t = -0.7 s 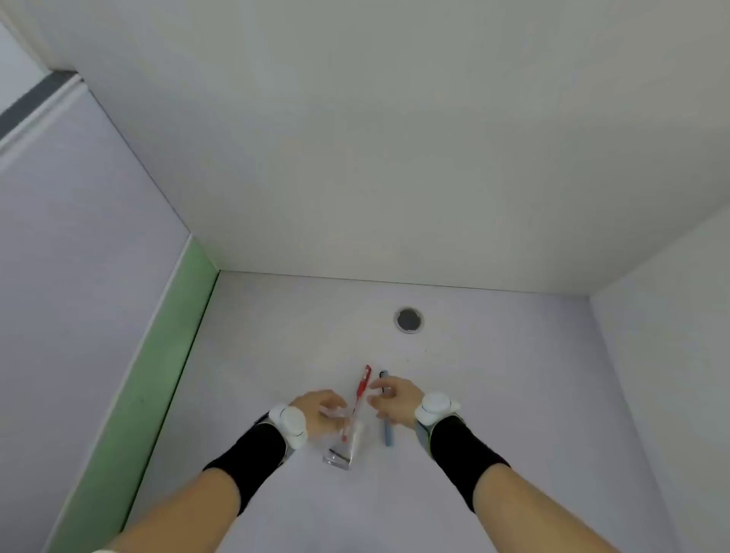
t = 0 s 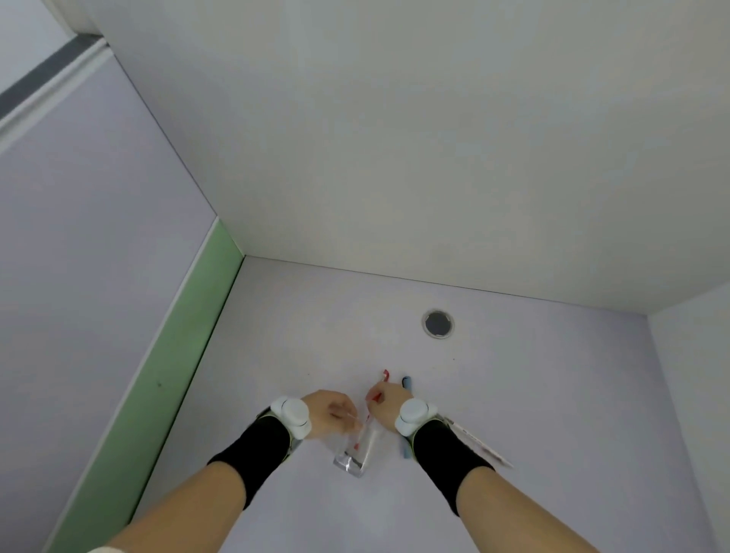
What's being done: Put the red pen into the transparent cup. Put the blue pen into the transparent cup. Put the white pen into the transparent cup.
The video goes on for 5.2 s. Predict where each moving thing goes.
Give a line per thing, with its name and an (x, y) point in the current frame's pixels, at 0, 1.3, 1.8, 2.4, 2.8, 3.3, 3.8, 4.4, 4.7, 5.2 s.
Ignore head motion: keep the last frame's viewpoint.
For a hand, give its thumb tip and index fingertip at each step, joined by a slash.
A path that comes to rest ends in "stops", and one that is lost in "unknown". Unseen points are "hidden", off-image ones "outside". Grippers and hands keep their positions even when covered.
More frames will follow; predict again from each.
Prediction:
blue pen: (407, 399) (407, 399) (409, 417) (417, 400) (402, 373) (393, 391) (406, 428) stops
white pen: (479, 444) (479, 444) (479, 444) (479, 444) (479, 444) (479, 444) (479, 444) (479, 444) (471, 440) (465, 434)
transparent cup: (355, 446) (372, 404) (374, 404) (379, 407) (380, 404) (383, 402) (384, 402) (384, 405) (385, 407) (390, 406)
left hand: (360, 428)/(356, 422) (348, 401)/(349, 388) (347, 402)/(363, 388) (350, 403)/(366, 387) (350, 399)/(363, 385) (353, 417)/(369, 389) (368, 424)/(373, 385) (365, 398)/(371, 387) (366, 403)/(368, 399) (369, 395)/(377, 391)
right hand: (373, 405)/(369, 402) (400, 388)/(391, 386) (403, 395)/(413, 385) (411, 381)/(418, 380) (404, 352)/(406, 350) (402, 390)/(401, 379) (425, 419)/(413, 413) (469, 420)/(466, 412) (469, 432)/(465, 421) (470, 440)/(463, 430)

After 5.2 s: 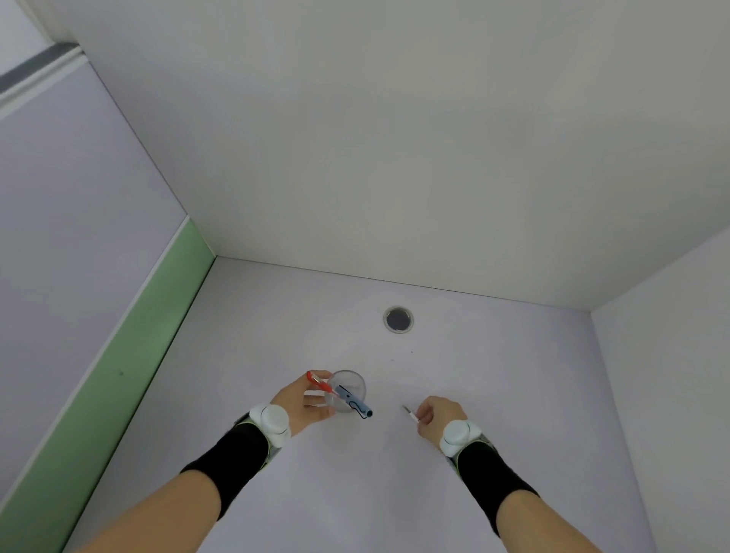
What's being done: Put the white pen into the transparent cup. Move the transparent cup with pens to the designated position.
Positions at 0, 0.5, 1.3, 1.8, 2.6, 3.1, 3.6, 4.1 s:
red pen: (326, 388) (326, 388) (326, 388) (326, 388) (327, 387) (332, 325) (337, 307) (330, 300)
blue pen: (354, 401) (354, 401) (354, 401) (354, 401) (353, 394) (356, 328) (361, 306) (353, 297)
white pen: (416, 418) (394, 378) (346, 391) (345, 392) (347, 385) (351, 327) (356, 311) (350, 304)
transparent cup: (346, 391) (346, 393) (343, 397) (346, 391) (349, 385) (352, 326) (355, 309) (349, 301)
left hand: (325, 380)/(333, 378) (327, 390)/(335, 380) (327, 415)/(332, 386) (332, 415)/(333, 378) (336, 406)/(340, 367) (337, 344)/(339, 326) (346, 326)/(347, 302) (340, 318)/(340, 294)
right hand: (424, 427)/(419, 418) (390, 375)/(391, 367) (344, 397)/(342, 391) (364, 384)/(351, 368) (362, 405)/(354, 367) (356, 354)/(357, 319) (358, 332)/(364, 301) (355, 323)/(364, 292)

